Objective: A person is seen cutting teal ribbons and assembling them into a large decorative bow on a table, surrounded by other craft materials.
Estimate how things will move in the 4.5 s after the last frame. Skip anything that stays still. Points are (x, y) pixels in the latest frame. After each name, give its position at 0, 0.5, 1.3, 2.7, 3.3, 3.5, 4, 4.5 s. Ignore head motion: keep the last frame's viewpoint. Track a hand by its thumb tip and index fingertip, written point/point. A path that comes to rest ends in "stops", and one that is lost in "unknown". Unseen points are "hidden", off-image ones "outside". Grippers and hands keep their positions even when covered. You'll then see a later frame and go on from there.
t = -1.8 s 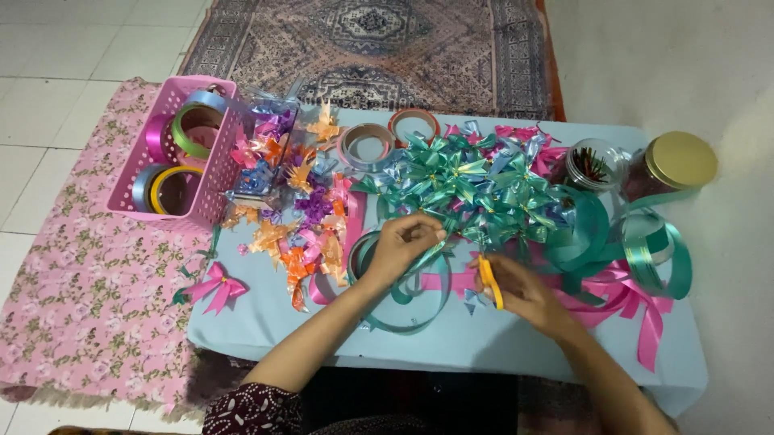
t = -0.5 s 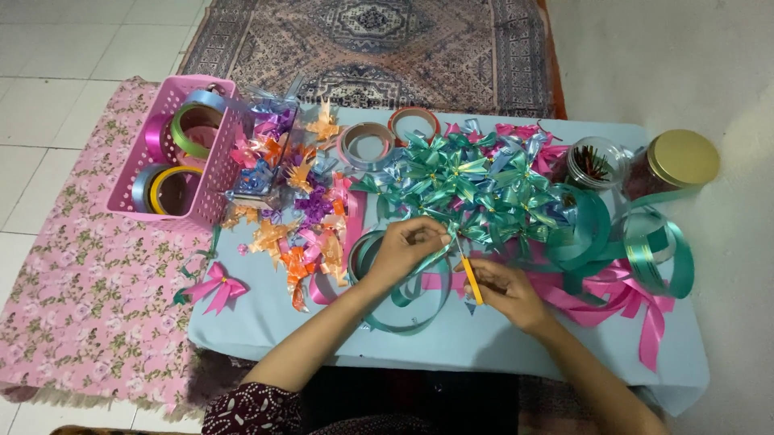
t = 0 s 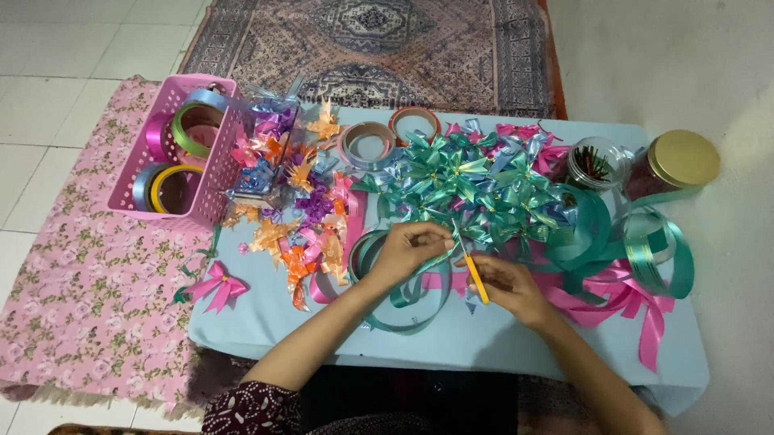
orange-handled scissors: (470, 265) (471, 263) (481, 289) stops
teal ribbon for a bow: (444, 251) (443, 251) (438, 240) (450, 221) (445, 217) (444, 214) (440, 221) (442, 222)
left hand: (449, 246)/(452, 240) (447, 245)/(450, 240) (450, 235)/(435, 237) (446, 235)/(442, 228) (430, 222)/(423, 212) (433, 226)/(417, 223) (446, 238)/(442, 227) (437, 237)/(438, 230)
right hand: (472, 290)/(466, 260) (473, 289)/(469, 261) (494, 304)/(486, 275) (453, 249)/(452, 232) (464, 234)/(463, 217) (462, 229)/(462, 221) (446, 244)/(459, 236) (456, 237)/(460, 218)

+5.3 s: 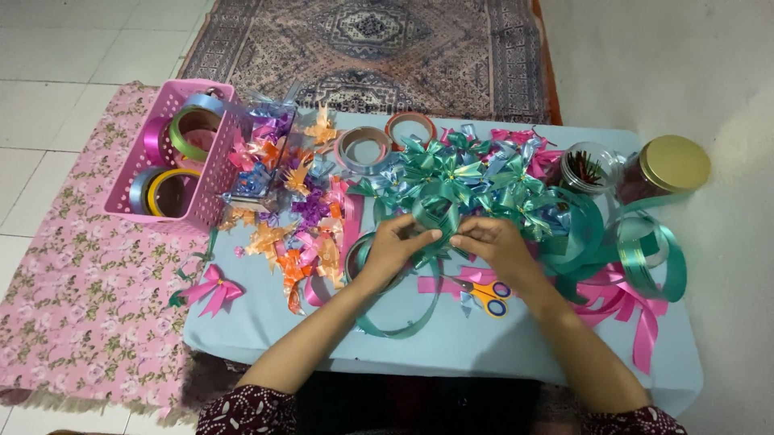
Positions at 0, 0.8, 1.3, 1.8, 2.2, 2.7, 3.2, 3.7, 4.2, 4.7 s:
teal ribbon for a bow: (443, 231) (445, 234) (444, 235) (448, 244) (447, 249) stops
left hand: (438, 237)/(434, 225) (437, 244)/(435, 230) (439, 245)/(438, 233) (440, 256)/(443, 249) (433, 256)/(441, 247) (440, 252)/(450, 247) stops
right hand: (450, 242)/(455, 235) (453, 243)/(456, 237) (455, 240)/(456, 240) (456, 237)/(457, 245) (457, 249)/(455, 244) (459, 251)/(457, 246) (457, 249)/(454, 245) (458, 253)/(454, 244) (460, 255)/(456, 245) (457, 247)/(455, 223)

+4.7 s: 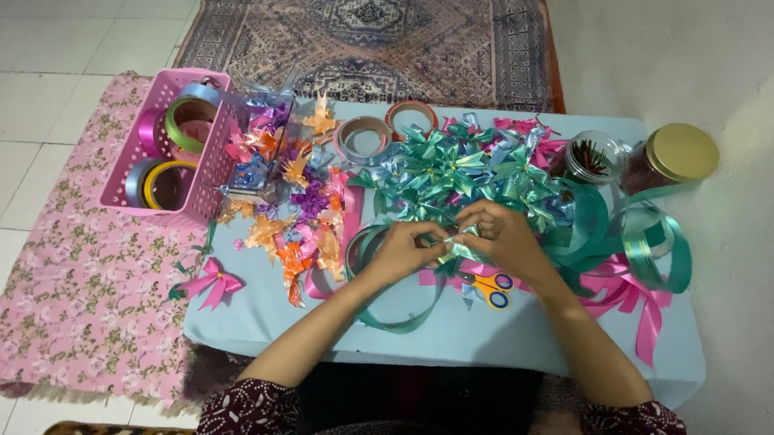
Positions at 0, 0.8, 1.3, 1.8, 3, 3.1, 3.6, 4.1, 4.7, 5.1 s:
teal ribbon for a bow: (452, 248) (451, 244) (450, 244) (449, 246) (450, 246) (449, 246) (450, 244) (447, 241) (441, 229) (436, 224)
gold twist tie: hidden hidden hidden hidden hidden (598, 151) (615, 142) hidden hidden hidden
left hand: (444, 248)/(446, 242) (445, 243)/(445, 244) (445, 244)/(444, 243) (444, 246)/(442, 246) (445, 246)/(444, 246) (445, 245)/(444, 245) (445, 244)/(444, 244) (442, 239)/(441, 240) (434, 227)/(433, 224) (427, 218)/(425, 216)
right hand: (459, 241)/(457, 217) (631, 152)/(619, 141) (617, 154)/(594, 142) (614, 158)/(597, 150) (613, 150)/(611, 148) (610, 146)/(610, 140) (639, 132)/(640, 131) (627, 182)/(632, 166) (529, 194)/(524, 185) (459, 225)/(457, 228)

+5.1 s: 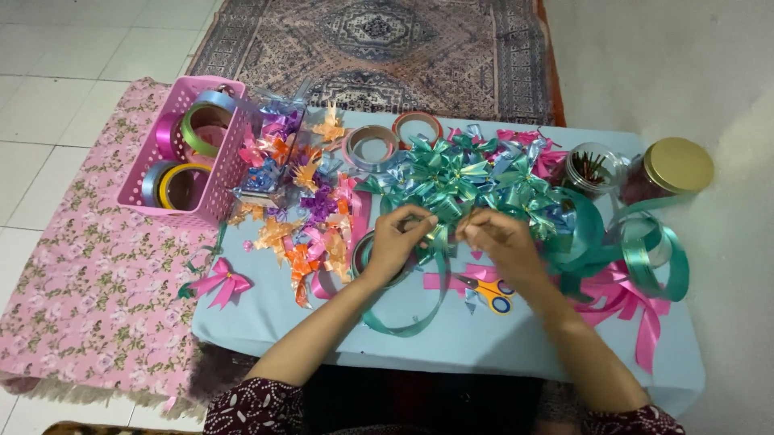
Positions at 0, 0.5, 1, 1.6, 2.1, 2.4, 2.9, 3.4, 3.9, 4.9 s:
left hand: (434, 222)/(432, 220) (434, 221)/(432, 220) (442, 229)/(442, 227) (445, 231)/(444, 227) (442, 227)/(441, 223) (444, 230)/(443, 226) (447, 228)/(448, 230) (450, 234)/(452, 236) (448, 232)/(447, 234) (444, 232)/(445, 229)
right hand: (465, 229)/(464, 233) (456, 238)/(452, 233) (456, 237)/(456, 237) (464, 240)/(461, 238) (457, 237)/(457, 243) (457, 240)/(462, 238) (454, 242)/(459, 233) (455, 242)/(466, 230) (455, 241)/(470, 227) (456, 236)/(471, 221)

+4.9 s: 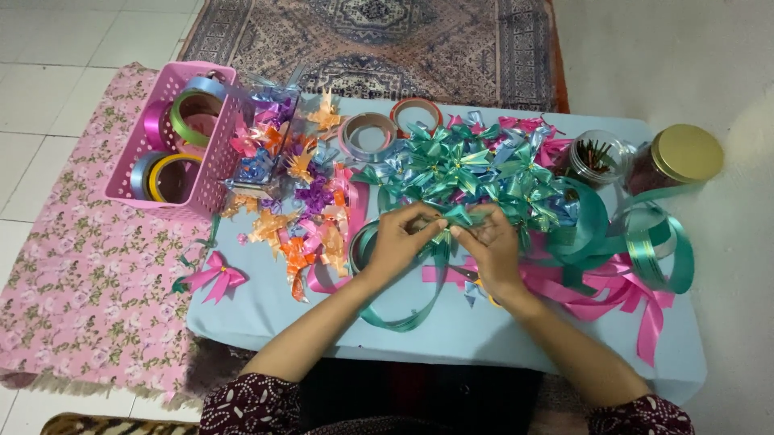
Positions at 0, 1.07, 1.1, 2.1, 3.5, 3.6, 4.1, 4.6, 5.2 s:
left hand: (441, 225)/(441, 222) (443, 229)/(443, 228) (443, 230)/(443, 228) (442, 238)/(443, 235) (458, 239)/(456, 228) (455, 239)/(453, 230) (453, 234)/(455, 226) (449, 233)/(449, 230) (454, 242)/(454, 237)
right hand: (453, 228)/(468, 214) (452, 235)/(465, 202) (453, 235)/(461, 202) (454, 251)/(452, 233) (458, 242)/(455, 236) (459, 239)/(458, 234) stops

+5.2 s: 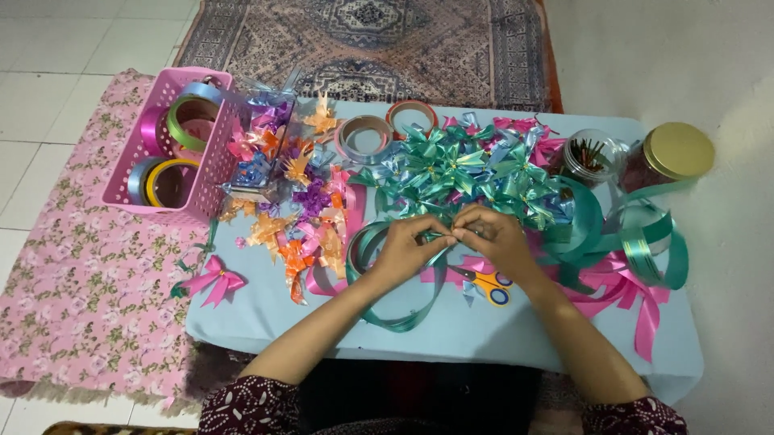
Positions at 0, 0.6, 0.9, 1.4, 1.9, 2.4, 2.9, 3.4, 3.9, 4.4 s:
teal ribbon for a bow: (452, 237) (453, 236) (445, 234) (441, 231) (443, 227) (448, 225) (453, 238) (466, 245) (467, 248) (450, 237)
gold twist tie: hidden hidden hidden (437, 219) (437, 221) (440, 224) (450, 236) hidden hidden hidden
left hand: (451, 241)/(451, 236) (452, 239)/(452, 237) (449, 234)/(450, 233) (439, 224)/(439, 224) (438, 219)/(437, 217) (442, 224)/(441, 224) (450, 238)/(450, 237) (459, 252)/(462, 253) (461, 258)/(468, 262) (450, 233)/(449, 234)
right hand: (455, 233)/(454, 228) (458, 230)/(457, 227) (453, 227)/(451, 226) (442, 231)/(439, 238) (441, 230)/(450, 230) (445, 227)/(463, 236) (463, 239)/(453, 229) (486, 204)/(476, 243) (461, 252)/(462, 252) (453, 228)/(455, 227)

